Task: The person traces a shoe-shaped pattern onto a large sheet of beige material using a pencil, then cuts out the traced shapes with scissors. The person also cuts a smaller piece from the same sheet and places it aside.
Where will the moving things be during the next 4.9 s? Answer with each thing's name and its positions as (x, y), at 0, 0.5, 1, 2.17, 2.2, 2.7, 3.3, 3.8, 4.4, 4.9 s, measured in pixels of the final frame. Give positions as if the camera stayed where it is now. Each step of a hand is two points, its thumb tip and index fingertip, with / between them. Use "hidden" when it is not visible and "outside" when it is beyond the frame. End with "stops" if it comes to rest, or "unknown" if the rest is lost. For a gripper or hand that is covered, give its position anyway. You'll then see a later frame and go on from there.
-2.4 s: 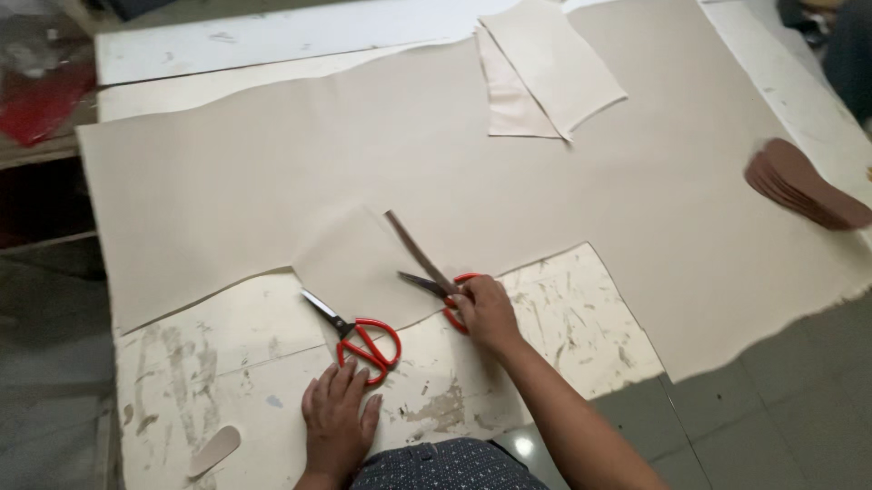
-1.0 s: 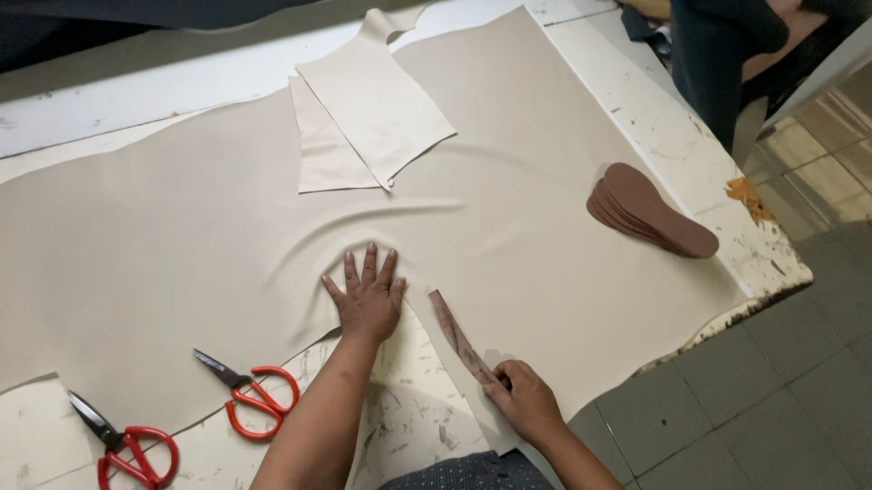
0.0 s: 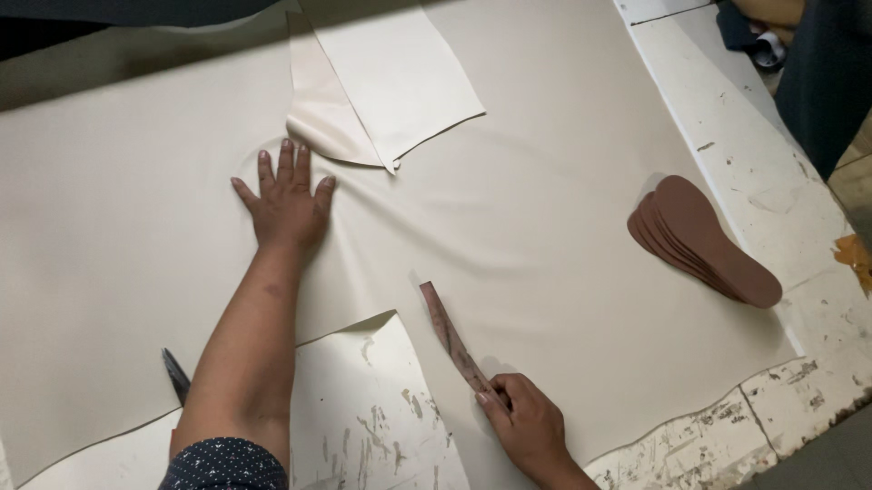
curved pinkish-brown pattern strip: (455, 347) (495, 347) (451, 393) (433, 365) (433, 364) (458, 359) (456, 366) (556, 322) (619, 302) (546, 341)
large beige sheet: (368, 218) (379, 206) (379, 206) (352, 196) (354, 195) (369, 200) (371, 213) (368, 223) (360, 245) (365, 240)
stack of brown insoles: (702, 242) (702, 242) (702, 242) (702, 242) (702, 242) (702, 242) (702, 242) (702, 242) (702, 242) (625, 293)
left hand: (331, 182)/(302, 146) (401, 351)/(389, 321) (462, 453)/(443, 406) (453, 418)/(429, 392) (458, 419)/(432, 392) (470, 439)/(457, 421) (474, 452)/(459, 428) (410, 444)/(390, 426) (348, 415)/(313, 402) (451, 393)/(426, 359)
right hand: (484, 395)/(496, 388) (517, 415)/(518, 384) (493, 445)/(478, 408) (468, 420)/(479, 388) (468, 419)/(479, 385) (488, 418)/(498, 380) (493, 424)/(509, 406) (577, 371)/(587, 372) (636, 344)/(636, 346) (632, 369)/(673, 290)

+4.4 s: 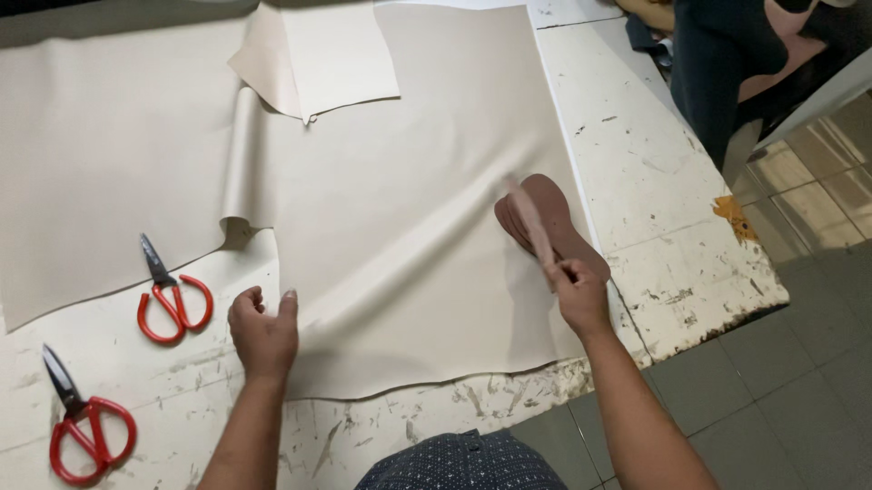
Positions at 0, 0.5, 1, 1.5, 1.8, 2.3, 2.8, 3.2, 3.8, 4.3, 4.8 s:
curved pinkish-brown pattern strip: (537, 234) (476, 266) (476, 266) (476, 266) (485, 252) (536, 240) (584, 278) stops
large beige sheet: (327, 184) (331, 177) (349, 182) stops
stack of brown insoles: (550, 229) (542, 228) (573, 206) (655, 193) stops
left hand: (294, 296)/(267, 289) (388, 300)/(370, 271) (475, 290)/(452, 258) (479, 279)/(458, 253) (476, 277)/(459, 249) (479, 281)/(455, 247) (416, 336)/(389, 312) (245, 396)/(235, 379) (176, 450)/(147, 438) (167, 469)/(146, 442) outside
right hand: (549, 269)/(551, 275) (547, 294)/(583, 229) (603, 263)/(610, 206) (558, 266)/(555, 240) (506, 294)/(504, 269) (565, 281)/(558, 267) (501, 327)/(492, 294) (455, 304)/(459, 286) (366, 335)/(367, 301) (217, 426)/(189, 391) (9, 484)/(6, 426)

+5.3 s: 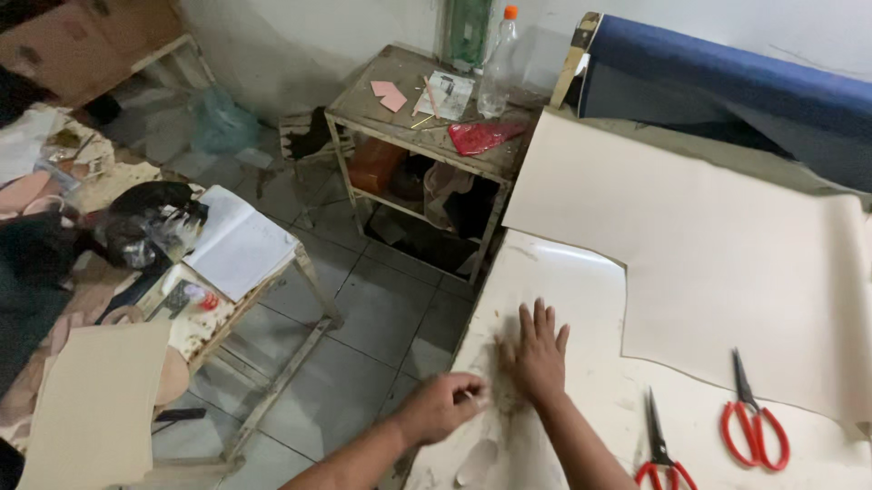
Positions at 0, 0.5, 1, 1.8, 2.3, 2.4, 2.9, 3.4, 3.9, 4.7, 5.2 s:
thin gold marking pen: (422, 121) (422, 121) (435, 124) (444, 208) outside outside outside outside outside outside outside
left hand: (485, 400)/(487, 391) (415, 168)/(415, 169) (430, 126)/(430, 128) (449, 212)/(451, 217) outside outside outside outside outside outside outside
right hand: (499, 334)/(528, 299) (497, 285)/(529, 263) (496, 300)/(528, 280) (499, 284)/(526, 270) outside/(485, 487) outside outside outside outside outside outside

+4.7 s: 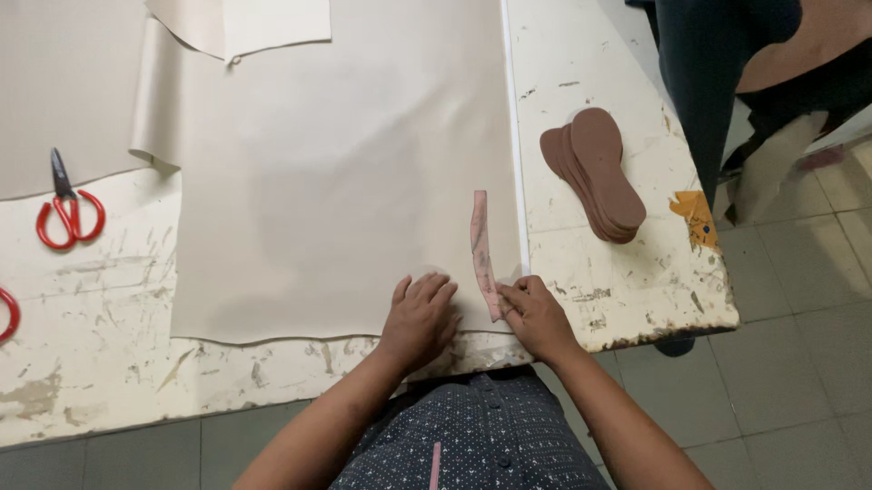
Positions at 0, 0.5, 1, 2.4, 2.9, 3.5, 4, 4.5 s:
curved pinkish-brown pattern strip: (481, 256) (485, 261) (485, 261) (520, 258) stops
thin gold marking pen: (505, 286) (522, 278) (534, 268) (545, 290) (543, 289) (540, 286) (544, 294) (546, 292)
left hand: (454, 317)/(449, 285) (486, 317)/(477, 272) (492, 315)/(478, 268) (521, 311)/(512, 267) (467, 269)/(469, 249) (520, 311)/(514, 264) stops
right hand: (503, 306)/(499, 285) (523, 301)/(518, 275) (526, 275)/(536, 260) (544, 298)/(531, 276) (538, 299)/(530, 275) (540, 297)/(529, 274) (539, 306)/(530, 275) (543, 298)/(528, 274)

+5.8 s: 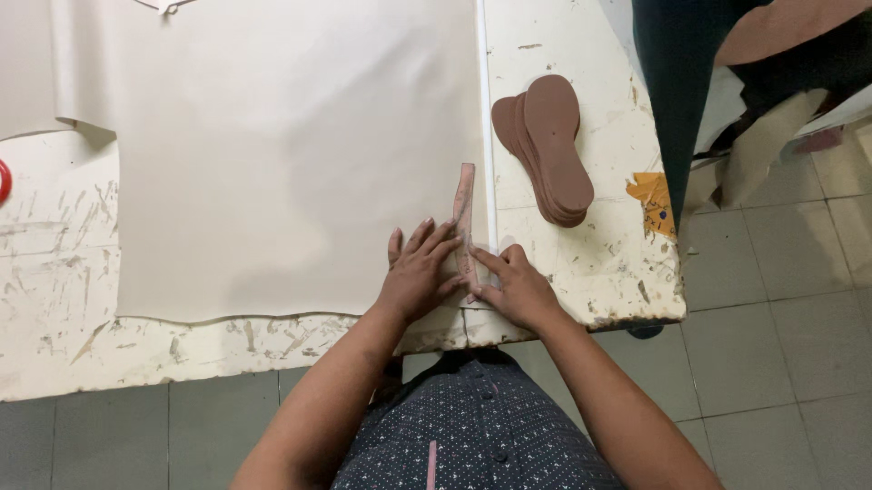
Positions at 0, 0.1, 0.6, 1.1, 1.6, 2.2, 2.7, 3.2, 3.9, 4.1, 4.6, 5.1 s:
thin gold marking pen: hidden hidden (495, 251) (509, 173) (490, 151) (486, 153) (485, 162) (485, 234) (493, 300) (494, 302) (489, 305) (478, 273)
left hand: (462, 282)/(458, 240) (461, 283)/(457, 241) (462, 272)/(461, 244) (464, 243)/(468, 198) (464, 244)/(471, 196) (466, 251)/(471, 197) (463, 237)/(470, 198) (462, 256)/(466, 205) (467, 263)/(465, 204) (470, 274)/(466, 202) (467, 271)/(466, 204) (456, 235)/(467, 208)
right hand: (472, 293)/(473, 249) (473, 292)/(472, 248) (494, 269)/(491, 240) (492, 187)/(499, 167) (482, 148)/(477, 151) (476, 150)/(472, 152) (480, 163)/(480, 160) (479, 234)/(478, 228) (494, 304)/(492, 298) (495, 306)/(493, 300) (487, 309)/(483, 301) (471, 277)/(472, 270)

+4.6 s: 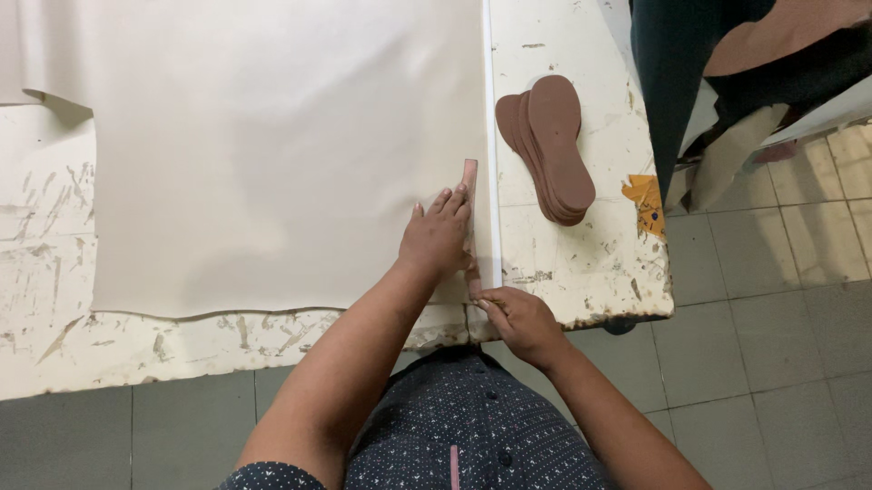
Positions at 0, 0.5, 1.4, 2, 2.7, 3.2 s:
thin gold marking pen: (488, 302) (477, 270) (472, 228) (477, 155) (503, 192) (485, 242)
left hand: (465, 267)/(465, 200) (455, 231)/(466, 205) (485, 278)/(483, 268) (467, 267)/(462, 233) (445, 266)/(453, 229) (443, 282)/(436, 230)
right hand: (486, 306)/(481, 298) (471, 273)/(471, 267) (462, 233)/(463, 230) (466, 159)/(469, 161) (501, 200)/(493, 205) (474, 253)/(474, 242)

